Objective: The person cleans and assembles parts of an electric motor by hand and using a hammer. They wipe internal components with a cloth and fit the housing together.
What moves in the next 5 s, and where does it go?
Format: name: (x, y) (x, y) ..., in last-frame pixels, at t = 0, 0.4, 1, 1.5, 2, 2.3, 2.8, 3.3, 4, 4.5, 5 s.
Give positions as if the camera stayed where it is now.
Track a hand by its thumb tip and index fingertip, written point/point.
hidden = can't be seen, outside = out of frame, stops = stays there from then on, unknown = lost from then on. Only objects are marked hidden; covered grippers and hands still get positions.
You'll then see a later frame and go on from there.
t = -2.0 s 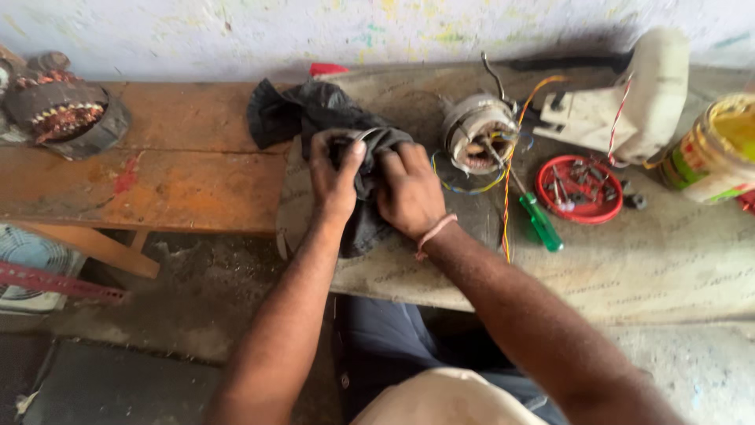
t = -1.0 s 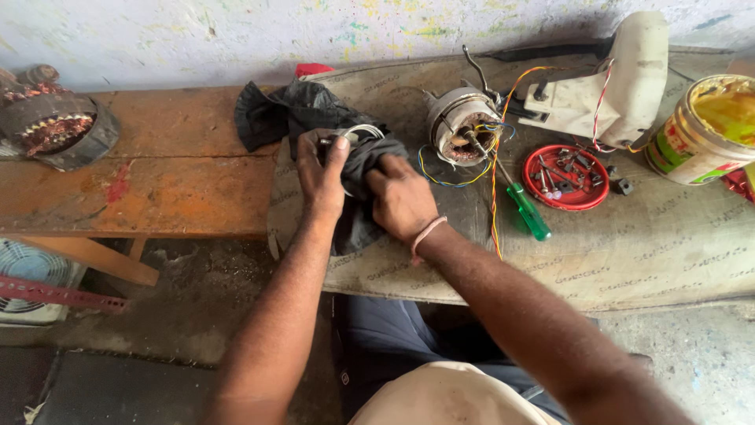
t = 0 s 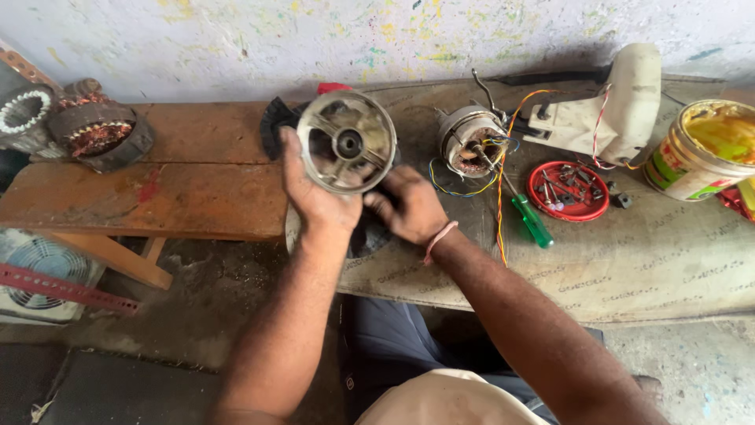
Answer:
black cloth rag: (368, 224) (350, 161) stops
metal motor end cover with gearbox: (347, 143) (407, 187) (486, 199) (448, 234) (477, 231) (487, 220) (584, 198) (499, 183) (484, 184) (474, 183) (461, 172)
green-handled screwdriver: (526, 213) (526, 213) (526, 213) (526, 213) (526, 213) (526, 213) (526, 213) (526, 213) (526, 213) (526, 213) (534, 226)
left hand: (280, 136)/(321, 112) (361, 172)/(417, 156) (417, 259)/(428, 170) (420, 246)/(449, 205) (434, 197)/(484, 191) (454, 197)/(488, 178) (438, 206)/(435, 197) (451, 183)/(447, 169) (459, 201)/(464, 152) (473, 203)/(452, 146) (475, 187)/(431, 133)
right hand: (371, 202)/(374, 176) (434, 254)/(465, 169) (493, 238)/(502, 195) (468, 312)/(480, 251) (462, 292)/(523, 200) (468, 263)/(532, 197) (545, 235)/(633, 189) (480, 217)/(552, 165) (467, 214)/(529, 160) (508, 224)/(549, 193) (534, 238)/(547, 234)

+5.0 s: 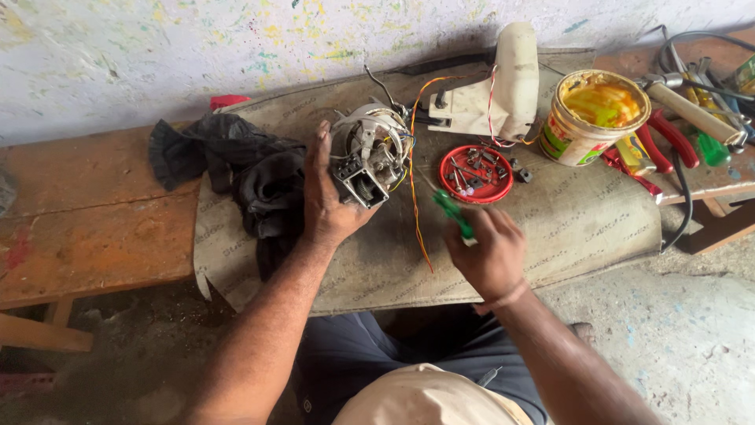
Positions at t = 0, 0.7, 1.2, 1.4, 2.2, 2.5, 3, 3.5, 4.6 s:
metal motor end cover with gearbox: (367, 168) (384, 169) (376, 169) (374, 171) (376, 171) (392, 175) (391, 170) (386, 165) (385, 167)
green-handled screwdriver: (448, 208) (326, 71) (308, 125) stops
left hand: (387, 180)/(325, 134) (388, 199)/(353, 136) (386, 190)/(338, 136) (388, 191)/(336, 138) (396, 189)/(339, 139) (401, 197)/(365, 143) (399, 191)/(375, 137) (395, 186)/(365, 132) (392, 192)/(371, 136)
right hand: (450, 220)/(460, 214) (337, 61)/(352, 47) (415, 54)/(414, 72) (437, 106)/(414, 121) (444, 119)/(406, 139) (466, 118)/(423, 140) (461, 111)/(422, 140) (439, 154)/(440, 142) (423, 148)/(423, 140)

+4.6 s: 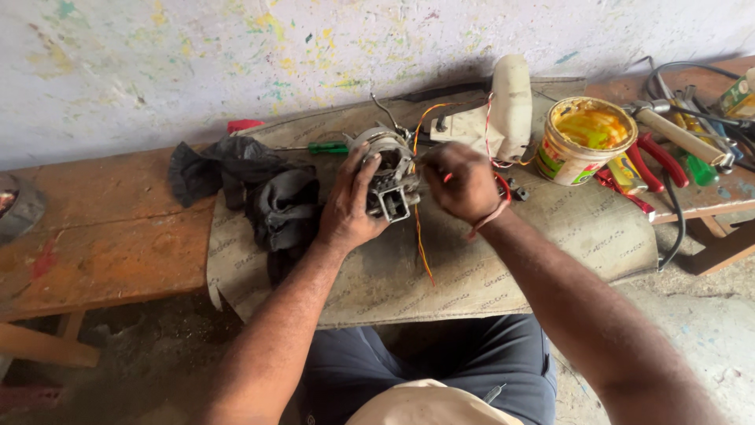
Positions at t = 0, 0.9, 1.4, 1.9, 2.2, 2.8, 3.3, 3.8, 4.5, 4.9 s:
metal motor end cover with gearbox: (389, 184) (405, 185) (406, 183) (402, 185) (401, 188) (411, 179) (432, 176) (407, 189) (393, 185) (386, 186)
left hand: (396, 208)/(377, 156) (398, 215)/(393, 154) (399, 209)/(389, 151) (397, 210)/(383, 153) (386, 212)/(376, 156) (354, 217)/(355, 197) (342, 212)/(353, 203) (363, 218)/(358, 209) (411, 213)/(352, 159) (385, 197)/(369, 172)
right hand: (424, 167)/(424, 160) (451, 173)/(453, 173) (452, 177)/(456, 177) (385, 229)/(431, 166) (385, 220)/(419, 172) (409, 215)/(440, 171) (440, 198)/(453, 166) (403, 230)/(445, 171) (389, 227)/(429, 172) (432, 215)/(439, 200)

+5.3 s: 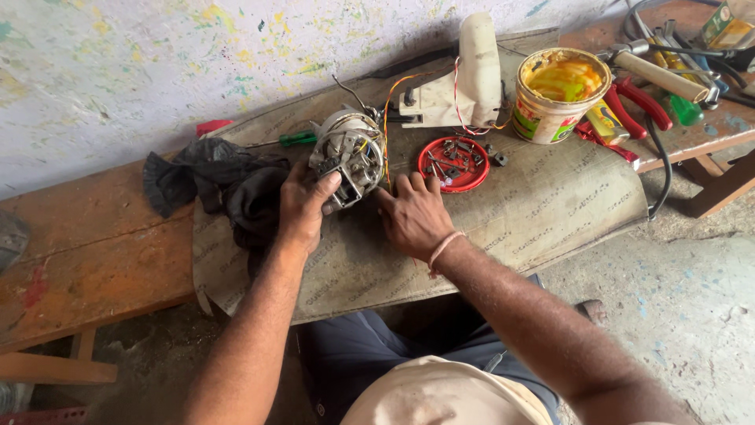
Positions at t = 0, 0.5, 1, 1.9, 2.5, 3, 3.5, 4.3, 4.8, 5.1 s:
metal motor end cover with gearbox: (346, 169) (349, 170) (347, 173) (362, 190) (355, 188) (353, 191) (348, 187) (355, 195) stops
left hand: (333, 176)/(325, 150) (332, 175)/(334, 157) (307, 178)/(332, 160) (331, 194)/(348, 179) (336, 204)/(338, 170) (346, 211)/(336, 170) (329, 208)/(330, 172) (342, 219)/(336, 171) (341, 219)/(334, 171) (344, 218)/(331, 174)
right hand: (383, 213)/(381, 192) (397, 213)/(380, 193) (405, 212)/(411, 201) (393, 196)/(390, 189) (391, 200)/(398, 178) (386, 200)/(381, 181) (396, 192)/(398, 138) (381, 188)/(366, 143) (374, 191)/(362, 151) (387, 188)/(372, 163)

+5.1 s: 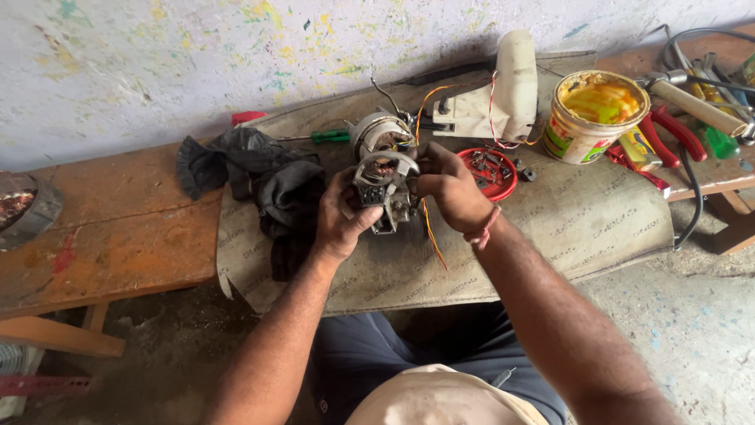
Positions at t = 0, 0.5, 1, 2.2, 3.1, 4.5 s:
metal motor end cover with gearbox: (386, 190) (386, 187) (394, 178) (392, 168) stops
left hand: (376, 212)/(365, 168) (382, 213)/(361, 166) (400, 201)/(368, 154) (398, 189)/(371, 142) (400, 183)/(367, 143) (403, 188)/(370, 149)
right hand: (419, 187)/(407, 161) (425, 197)/(428, 188) (472, 193)/(477, 187) (434, 91)/(406, 97) (434, 108)/(405, 109) (426, 164)/(429, 147)

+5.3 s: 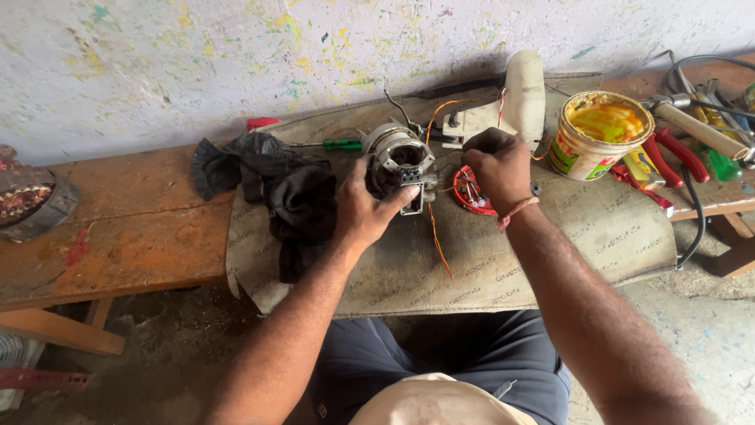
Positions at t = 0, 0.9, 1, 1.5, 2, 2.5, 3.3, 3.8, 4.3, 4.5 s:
left hand: (415, 189)/(382, 157) (421, 183)/(375, 154) (421, 183)/(374, 155) (422, 186)/(378, 166) (415, 194)/(373, 160) (367, 132)/(369, 116) (374, 151)/(368, 116) (369, 152)/(368, 116) (364, 165)/(369, 114) (374, 176)/(368, 115)
right hand: (469, 154)/(466, 150) (471, 147)/(468, 144) (470, 146)/(468, 146) (435, 200)/(444, 156) (402, 206)/(425, 159) (403, 199)/(417, 153) (396, 202)/(417, 148) stops

